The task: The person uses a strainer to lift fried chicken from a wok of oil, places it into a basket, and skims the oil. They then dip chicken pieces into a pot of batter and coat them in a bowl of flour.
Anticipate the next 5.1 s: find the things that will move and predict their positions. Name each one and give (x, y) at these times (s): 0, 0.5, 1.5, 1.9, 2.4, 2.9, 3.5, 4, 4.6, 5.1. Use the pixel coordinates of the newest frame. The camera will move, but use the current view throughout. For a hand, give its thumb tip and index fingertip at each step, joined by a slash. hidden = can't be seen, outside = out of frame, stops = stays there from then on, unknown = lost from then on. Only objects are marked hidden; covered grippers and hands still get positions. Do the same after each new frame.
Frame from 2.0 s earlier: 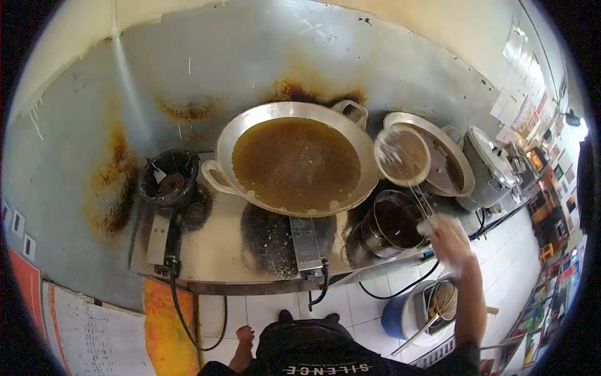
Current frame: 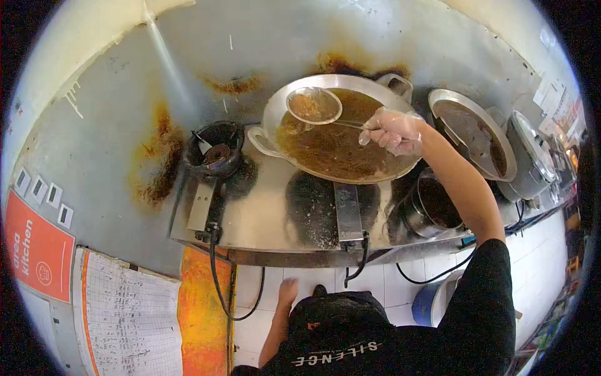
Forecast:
round mesh strainer with wire handle: (315, 105) (413, 117) (463, 187) (460, 154) (377, 100) (323, 115) (304, 126) (360, 122) (459, 132) (462, 191)
left hand: (296, 282)/(297, 283) (356, 244)/(351, 253) (315, 294)/(315, 297) (301, 310)/(302, 312) (290, 305)/(292, 304) (284, 326)/(286, 325) (284, 313)/(286, 312) (287, 310)/(289, 312) (300, 292)/(301, 292) (310, 288)/(312, 289)
right hand: (369, 129)/(368, 138) (446, 175)/(448, 182) (492, 245)/(494, 237) (501, 226)/(499, 217) (409, 133)/(409, 131) (363, 144)/(363, 150) (369, 148)/(368, 159) (414, 158)/(417, 166) (489, 209)/(487, 209) (490, 247)/(493, 232)

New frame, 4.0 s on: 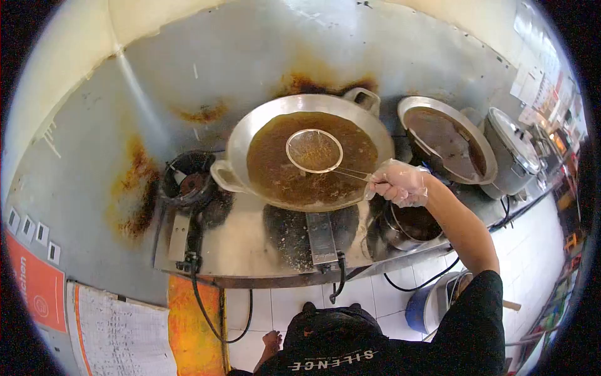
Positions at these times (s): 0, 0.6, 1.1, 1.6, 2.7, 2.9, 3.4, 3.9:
round mesh strainer with wire handle: (315, 150) (426, 145) (437, 203) (424, 149) (276, 176) (263, 175) (241, 98) (309, 150)
left hand: (274, 331)/(277, 333) (284, 313)/(286, 313) (294, 309)/(296, 309) (291, 312)/(293, 311) (273, 324)/(275, 323) (269, 323)/(271, 322) (266, 336)/(266, 335) (265, 329)/(267, 328)
right hand: (376, 181)/(378, 190) (465, 221)/(463, 221) (472, 256)/(474, 240) (479, 219)/(476, 201) (340, 184)/(346, 195) (335, 187)/(339, 196) (317, 137)/(317, 150) (364, 185)/(363, 195)

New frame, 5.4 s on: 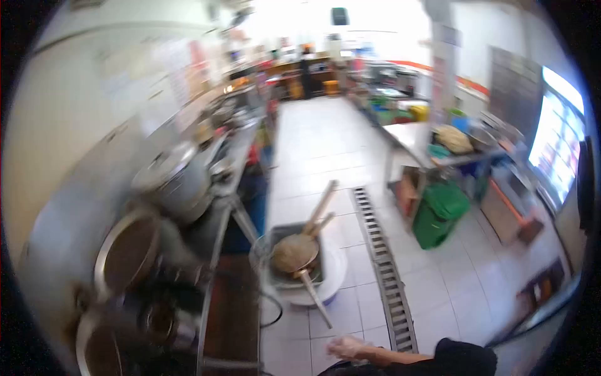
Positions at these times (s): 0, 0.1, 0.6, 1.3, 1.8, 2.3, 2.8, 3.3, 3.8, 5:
left hand: (266, 369)/(268, 370) (276, 340)/(277, 343) (364, 243)/(362, 247) (429, 219)/(423, 224) (456, 218)/(450, 224) (468, 192)/(469, 195) (491, 191)/(491, 194) (489, 183)/(489, 186) (486, 193)/(485, 196) (478, 179)/(476, 182)
right hand: (327, 341)/(330, 349) (374, 318)/(375, 319) (442, 305)/(441, 306) (474, 284)/(476, 286) (505, 206)/(505, 208) (495, 129)/(495, 128) (494, 130)/(495, 131) (498, 130)/(499, 131) (495, 131)/(496, 132) (500, 126)/(501, 127)

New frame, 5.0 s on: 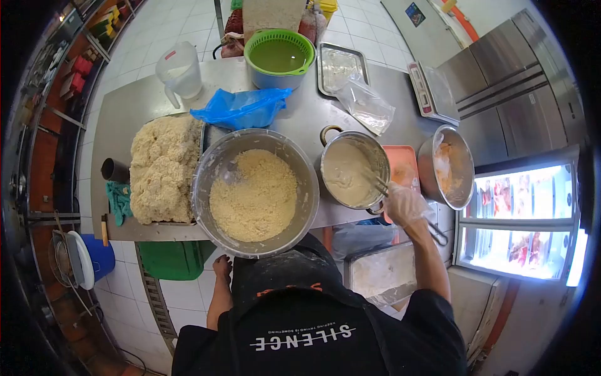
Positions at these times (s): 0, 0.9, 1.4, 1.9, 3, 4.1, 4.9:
metal tongs: (394, 199) (388, 197) (404, 203) (380, 181) (386, 195) (342, 204) (307, 202)
battered chicken piece: hidden (360, 175) (351, 169) (343, 164) (364, 159) (272, 202) hidden
left hand: (224, 255)/(225, 253) (233, 252)/(233, 253) (230, 246)/(230, 246) (231, 259)/(233, 260) (229, 248)/(230, 249) (211, 247)/(214, 244) (196, 210)/(199, 210)
right hand: (389, 196)/(394, 195) (391, 202)/(387, 208) (388, 197)/(396, 198) (367, 178)/(371, 182) (380, 198)/(383, 194) (357, 205)/(359, 202) (210, 201)/(217, 187)

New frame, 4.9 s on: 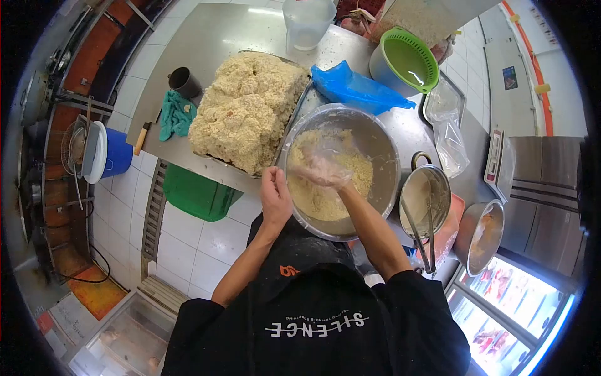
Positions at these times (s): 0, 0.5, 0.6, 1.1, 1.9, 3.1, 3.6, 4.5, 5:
left hand: (282, 172)/(282, 172) (281, 163)/(283, 165) (281, 162)/(283, 165) (280, 169)/(282, 172) (283, 181)/(283, 183) (281, 178)/(282, 180) (276, 181)/(276, 185) (269, 180)/(271, 183) (269, 175)/(273, 183)
right hand: (297, 168)/(304, 155) (351, 168)/(360, 166) (348, 176)/(364, 173) (350, 184)/(351, 165) (339, 154)/(361, 142) (324, 196)/(320, 193) (325, 152)/(346, 135) (324, 170)/(333, 149) (304, 209)/(313, 196)

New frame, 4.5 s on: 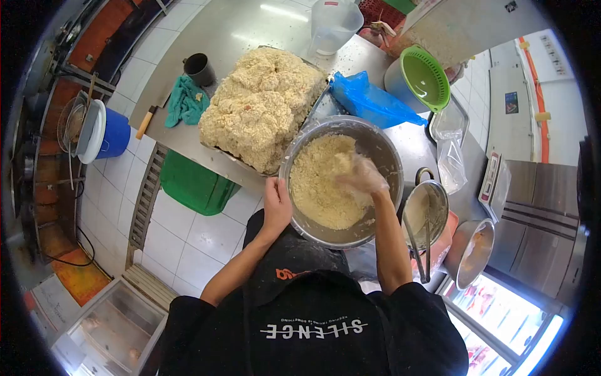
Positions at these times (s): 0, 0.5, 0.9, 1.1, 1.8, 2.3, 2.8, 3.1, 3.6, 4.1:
right hand: (337, 176)/(346, 156) (312, 213)/(321, 200) (320, 203)/(321, 203) (340, 169)/(348, 164) (319, 173)/(334, 161) (335, 184)/(338, 169) (314, 215)/(331, 204) (329, 195)/(331, 190) (322, 161)/(342, 143) (312, 166)/(324, 172)

